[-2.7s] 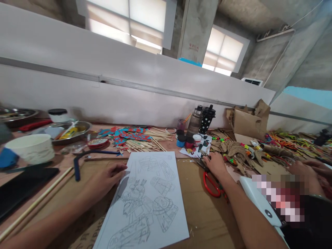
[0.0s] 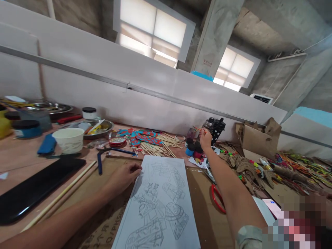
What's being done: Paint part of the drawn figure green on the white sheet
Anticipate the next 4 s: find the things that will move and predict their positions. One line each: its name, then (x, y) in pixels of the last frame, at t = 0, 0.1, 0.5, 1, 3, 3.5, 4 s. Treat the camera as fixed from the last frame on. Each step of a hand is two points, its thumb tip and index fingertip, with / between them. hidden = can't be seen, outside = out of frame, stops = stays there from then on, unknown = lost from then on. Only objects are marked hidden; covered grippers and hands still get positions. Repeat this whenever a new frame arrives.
orange paintbrush: (199, 129) (196, 132) (195, 134) (197, 134) (211, 144) (210, 146) (207, 148)
right hand: (199, 131)/(197, 130) (197, 134)/(194, 133) (197, 137)/(194, 134) (197, 139)/(193, 135) (217, 154)/(216, 152) (215, 156)/(214, 152) (214, 157)/(213, 154)

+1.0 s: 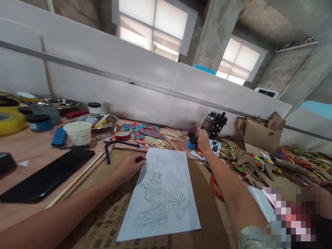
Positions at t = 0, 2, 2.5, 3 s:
orange paintbrush: (198, 128) (212, 137) (211, 139) (208, 141)
right hand: (198, 133)/(195, 129) (217, 147)/(216, 144) (215, 148)/(215, 144) (215, 149)/(214, 146)

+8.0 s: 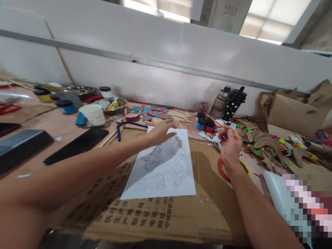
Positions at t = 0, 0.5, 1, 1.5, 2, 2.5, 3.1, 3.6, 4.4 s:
white sheet with line drawing: (163, 163) (174, 156) (173, 158) (171, 161) stops
orange paintbrush: (224, 127) (219, 129) (221, 129) (229, 130) (228, 133) stops
left hand: (177, 137)/(179, 133) (188, 191)/(193, 173) (192, 207)/(196, 190) (196, 243)/(204, 212) (196, 234)/(202, 213) (196, 234)/(202, 212) (194, 238)/(203, 213) (195, 235)/(203, 213) (194, 238)/(203, 214)
right hand: (228, 128)/(225, 129) (225, 130)/(221, 131) (226, 130)/(224, 130) (234, 131)/(231, 130) (231, 132)/(228, 131) (228, 131)/(225, 131) (229, 130)/(225, 130) (227, 130)/(223, 131) (231, 132)/(226, 132)

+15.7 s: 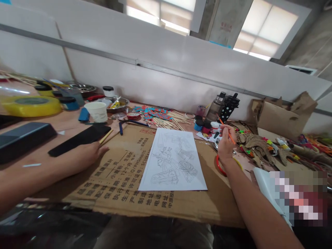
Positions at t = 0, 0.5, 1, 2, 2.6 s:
orange paintbrush: (226, 130) (215, 134) (205, 139) (199, 143) (198, 143)
long wooden stick: (103, 140) (98, 143) (86, 152) stops
left hand: (108, 145)/(101, 154) (102, 152)/(91, 164) (159, 153)/(159, 151) (172, 162)/(173, 160) (170, 163)/(173, 160)
right hand: (226, 128)/(221, 128) (214, 132)/(209, 134) (204, 139)/(200, 140) (198, 148)/(194, 142) (199, 149)/(193, 144)

